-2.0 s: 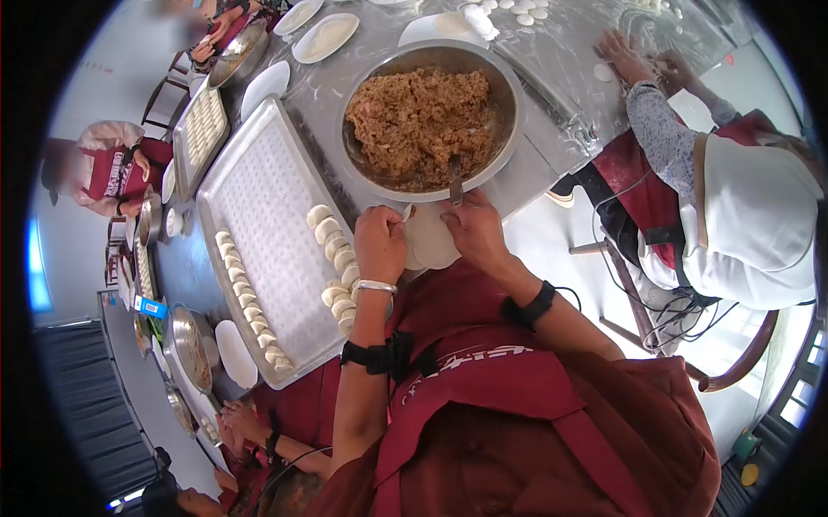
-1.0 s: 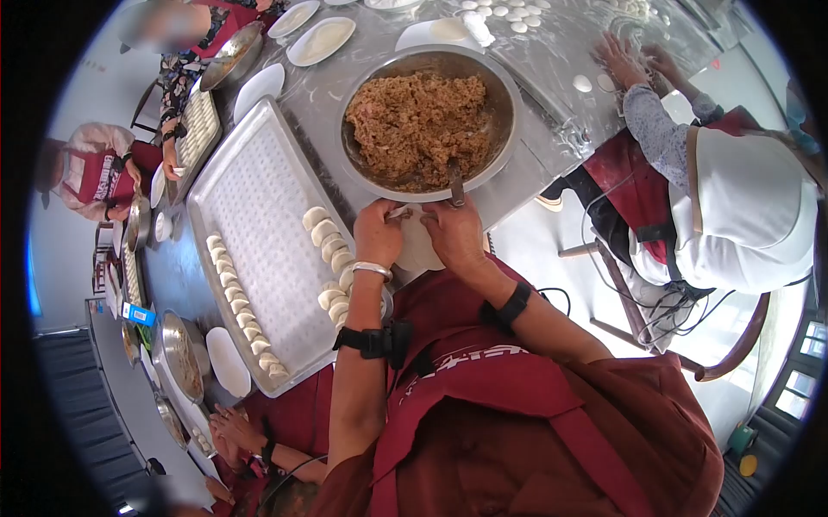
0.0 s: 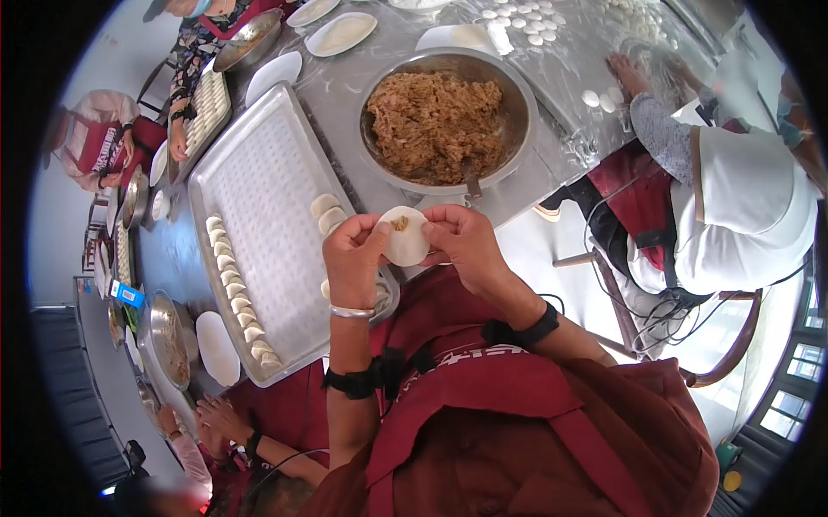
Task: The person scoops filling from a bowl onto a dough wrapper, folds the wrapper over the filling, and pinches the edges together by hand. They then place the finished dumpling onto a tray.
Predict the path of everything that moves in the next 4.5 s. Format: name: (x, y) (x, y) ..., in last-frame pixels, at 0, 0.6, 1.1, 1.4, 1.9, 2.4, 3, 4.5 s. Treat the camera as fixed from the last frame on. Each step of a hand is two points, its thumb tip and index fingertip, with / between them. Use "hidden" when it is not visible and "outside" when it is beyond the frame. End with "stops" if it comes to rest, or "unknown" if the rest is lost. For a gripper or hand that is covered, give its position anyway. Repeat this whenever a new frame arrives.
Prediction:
round dough wrapper for a dumpling: (404, 235) (411, 264) (407, 264) (406, 255) (395, 254) (395, 262) (391, 265) (378, 248)
flat metal filling spatula: (471, 178) (471, 178) (471, 178) (471, 178) (472, 173) (500, 130) (516, 134) (490, 123)
left hand: (383, 222)/(386, 221) (361, 259)/(389, 233) (387, 264)/(393, 230) (383, 251)/(393, 221) (370, 246)/(394, 230) (371, 248)/(396, 234) (364, 255)/(388, 240) (346, 238)/(373, 224)
right hand: (425, 225)/(418, 221) (438, 251)/(432, 243) (440, 256)/(433, 238) (505, 208)/(506, 182) (472, 176)/(471, 166) (510, 123)/(511, 119) (518, 116)/(518, 116) (506, 109)/(502, 112)

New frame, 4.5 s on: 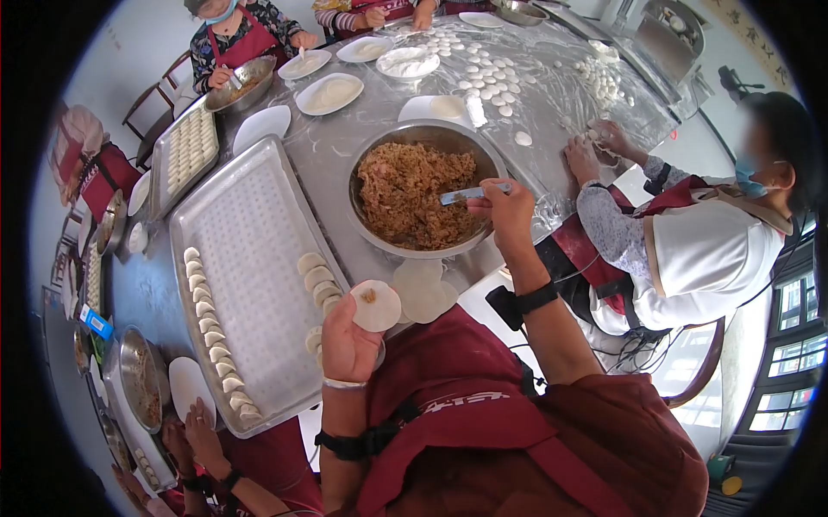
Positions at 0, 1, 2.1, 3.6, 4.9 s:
round dough wrapper for a dumpling: (374, 305) (348, 264) (358, 288) (344, 358) (340, 372)
flat metal filling spatula: (471, 194) (369, 275) (403, 279) (438, 271) (438, 271)
left hand: (346, 295)/(369, 283) (305, 259)/(339, 243) (316, 284)/(347, 262) (322, 372)/(333, 337) (334, 384)/(318, 358)
right hand: (486, 181)/(482, 183) (410, 309)/(394, 301) (438, 258)/(428, 258) (353, 365)/(331, 323) (350, 377)/(346, 362)

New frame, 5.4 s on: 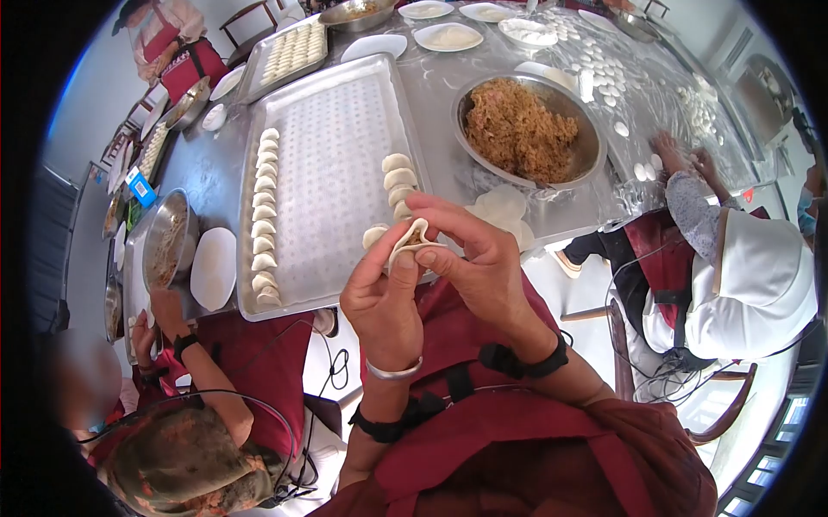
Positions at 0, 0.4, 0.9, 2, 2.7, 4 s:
round dough wrapper for a dumpling: (414, 243) (407, 251) (409, 255) (417, 256) (420, 266) (430, 275)
left hand: (404, 252)/(399, 220) (402, 254)/(401, 227) (404, 256)/(407, 229) (421, 268)/(408, 228) (425, 272)/(418, 237) (433, 283)/(413, 232)
right hand: (420, 255)/(418, 218) (421, 254)/(418, 235) (423, 257)/(421, 237) (432, 253)/(433, 238) (430, 265)/(428, 246) (421, 287)/(416, 270)

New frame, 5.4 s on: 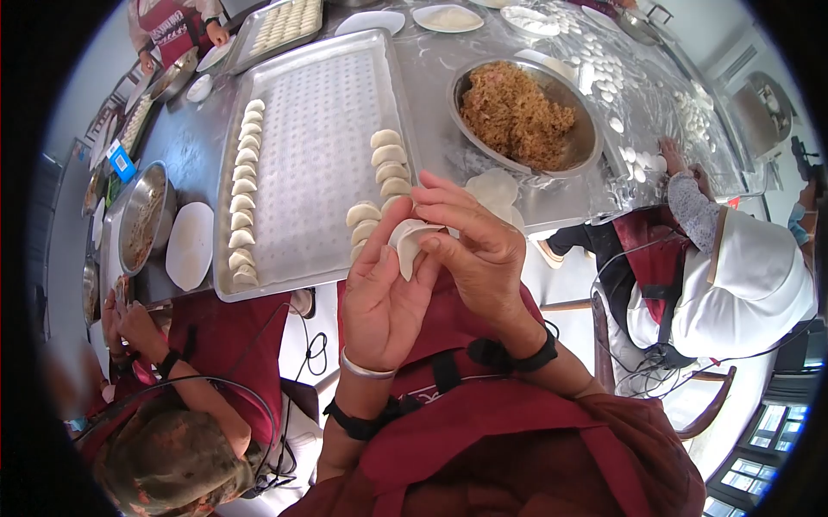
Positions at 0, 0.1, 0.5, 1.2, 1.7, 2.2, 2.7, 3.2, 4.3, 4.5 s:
round dough wrapper for a dumpling: (413, 243) (413, 244) (414, 246) (419, 270) (423, 278) (427, 247) (428, 268) (428, 273) (424, 242) (428, 224)
left hand: (389, 247)/(401, 202) (392, 248)/(405, 203) (391, 246)/(410, 204) (381, 247)/(421, 223) (393, 248)/(432, 230) (434, 267)/(428, 216) (434, 263)/(437, 234) (436, 268)/(443, 252) (401, 225)/(427, 197) (396, 214)/(431, 192)
right hand: (419, 241)/(421, 217) (420, 238)/(422, 219) (421, 239)/(421, 216) (425, 266)/(422, 254) (431, 282)/(422, 264) (427, 249)/(426, 234) (421, 265)/(424, 247) (417, 268)/(420, 256) (421, 249)/(411, 216) (422, 243)/(413, 197)

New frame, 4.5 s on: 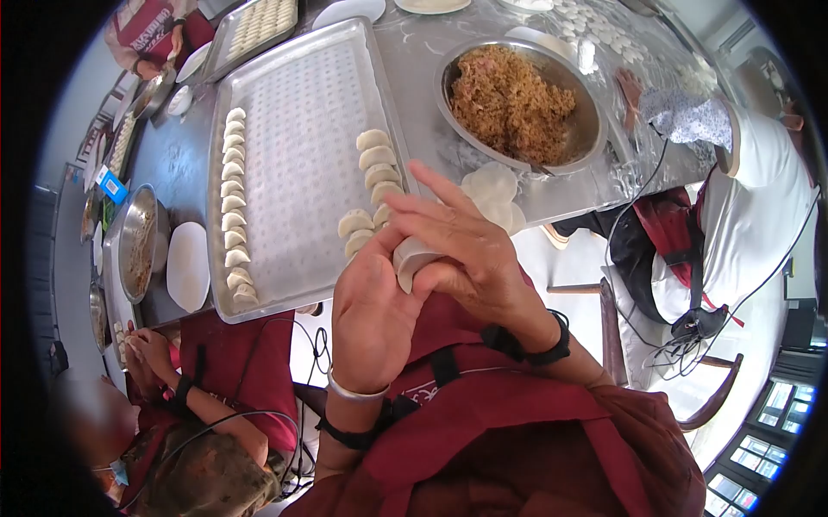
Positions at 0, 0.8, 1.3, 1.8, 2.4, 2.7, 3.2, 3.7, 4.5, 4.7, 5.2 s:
round dough wrapper for a dumpling: (414, 258) (418, 327) (427, 325) (409, 233) (410, 186) (396, 159) (356, 107) (371, 126) stops
round dough wrapper: hidden hidden hidden hidden hidden hidden hidden hidden (487, 214) (490, 214) (530, 191)
left hand: (375, 258)/(417, 216) (467, 388)/(418, 263) (486, 397)/(436, 255) (372, 209)/(426, 174) (355, 152)/(417, 147) (374, 141)/(403, 129) (354, 110)/(361, 99) (367, 127)/(374, 118) (414, 178)/(419, 156) (434, 202)/(440, 185) (476, 221)/(482, 206)
right hand: (409, 279)/(395, 228) (435, 328)/(446, 315) (435, 329)/(450, 289) (411, 247)/(400, 199) (404, 207)/(398, 151) (412, 180)/(411, 129) (479, 213)/(475, 194) (497, 205)/(496, 189) (491, 241)/(488, 203) (498, 237)/(494, 212) (556, 179)/(543, 180)

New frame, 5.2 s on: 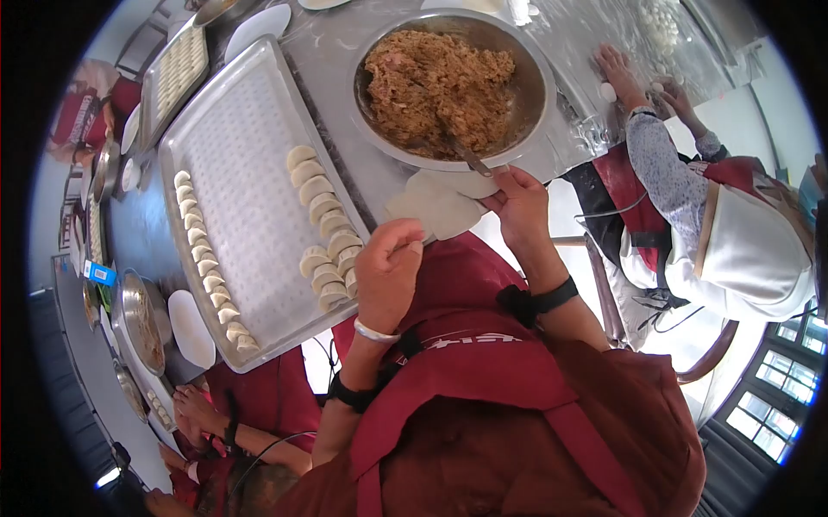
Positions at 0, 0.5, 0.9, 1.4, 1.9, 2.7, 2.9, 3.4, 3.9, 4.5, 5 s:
flat metal filling spatula: (468, 156) (468, 156) (468, 156) (451, 153) (522, 94) (500, 84) (502, 85) (472, 114) (379, 173) (434, 170) (459, 155)
round dough wrapper: (475, 185) (444, 211) (396, 268) (399, 289) (401, 277) (375, 226) (369, 206) (379, 152) (345, 164) (358, 205) (357, 214)
left hand: (415, 244)/(419, 227) (404, 204)/(434, 206) (389, 245)/(404, 219) (399, 268)/(415, 253) (401, 266)/(418, 254) (365, 228)/(376, 202) (350, 205)/(363, 180) (343, 153)/(361, 118) (290, 167)/(331, 139) (305, 199)/(353, 173) (307, 211)/(349, 184)
right hand: (500, 166)/(488, 167) (464, 214)/(462, 209) (447, 244)/(443, 229) (452, 177)/(449, 162) (549, 81)/(550, 79) (529, 71)/(521, 72) (538, 79)/(529, 78) (521, 105)/(501, 102) (442, 216)/(424, 203) (477, 144)/(462, 144) (500, 139)/(486, 137)

